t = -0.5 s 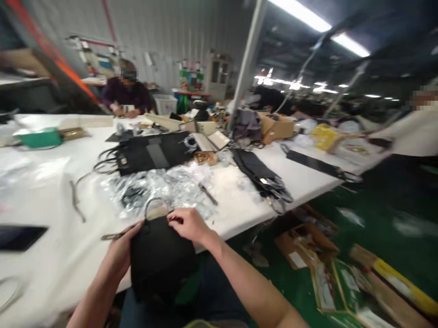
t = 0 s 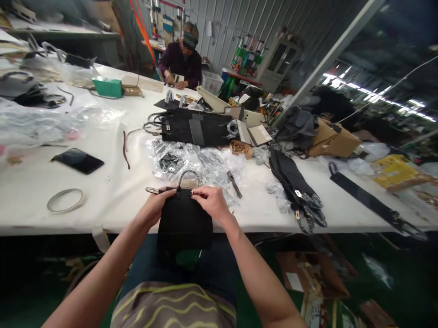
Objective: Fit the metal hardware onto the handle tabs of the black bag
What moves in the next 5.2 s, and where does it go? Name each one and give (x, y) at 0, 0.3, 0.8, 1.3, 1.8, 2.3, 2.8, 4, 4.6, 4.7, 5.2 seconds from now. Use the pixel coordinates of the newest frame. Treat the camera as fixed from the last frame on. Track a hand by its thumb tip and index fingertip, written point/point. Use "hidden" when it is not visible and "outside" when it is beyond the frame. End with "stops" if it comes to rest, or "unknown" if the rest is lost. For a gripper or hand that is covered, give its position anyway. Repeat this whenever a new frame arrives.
left hand: (180, 192)/(180, 190) (178, 192)/(179, 189) (177, 192)/(177, 189) (177, 192)/(178, 189) (177, 192)/(178, 189) (177, 192)/(177, 189) (177, 192)/(178, 190) (183, 190)/(184, 190) (190, 197)/(190, 194) stops

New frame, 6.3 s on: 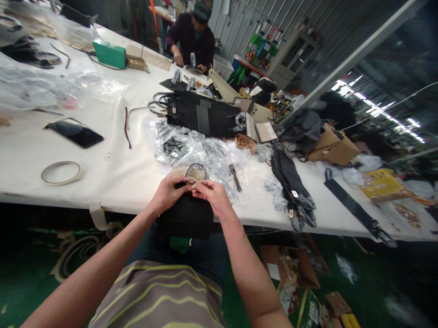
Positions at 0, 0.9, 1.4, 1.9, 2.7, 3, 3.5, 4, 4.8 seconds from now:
black handbag with metal clasp: (185, 211) (188, 211) (189, 212) (195, 206) stops
left hand: (195, 186)/(195, 183) (183, 183)/(176, 183) (193, 185)/(189, 182) stops
right hand: (196, 183)/(196, 185) (199, 192)/(199, 187) (205, 189)/(207, 181) (207, 190)/(208, 183) (203, 192)/(199, 190) (203, 192)/(198, 197) (201, 192)/(200, 199) (202, 191)/(198, 194) (200, 192)/(200, 197)

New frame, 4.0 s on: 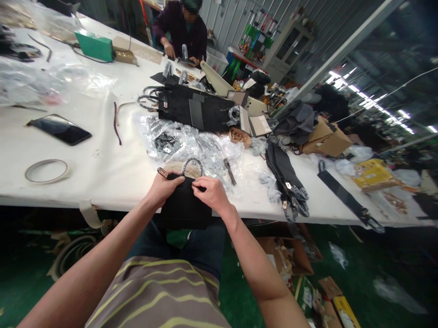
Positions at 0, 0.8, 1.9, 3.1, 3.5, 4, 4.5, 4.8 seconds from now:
black handbag with metal clasp: (186, 203) (186, 204) (184, 204) (183, 199) (183, 200) (179, 200) stops
left hand: (187, 178)/(182, 176) (186, 178)/(183, 177) (187, 178)/(183, 176) (186, 187)/(177, 178) (185, 187)/(178, 180) (183, 186)/(174, 180) stops
right hand: (194, 186)/(191, 188) (192, 187)/(193, 192) (192, 189)/(192, 193) (188, 189)/(191, 185) (186, 188)/(188, 183) (183, 185)/(182, 181) (183, 184)/(186, 175) (181, 184)/(185, 175)

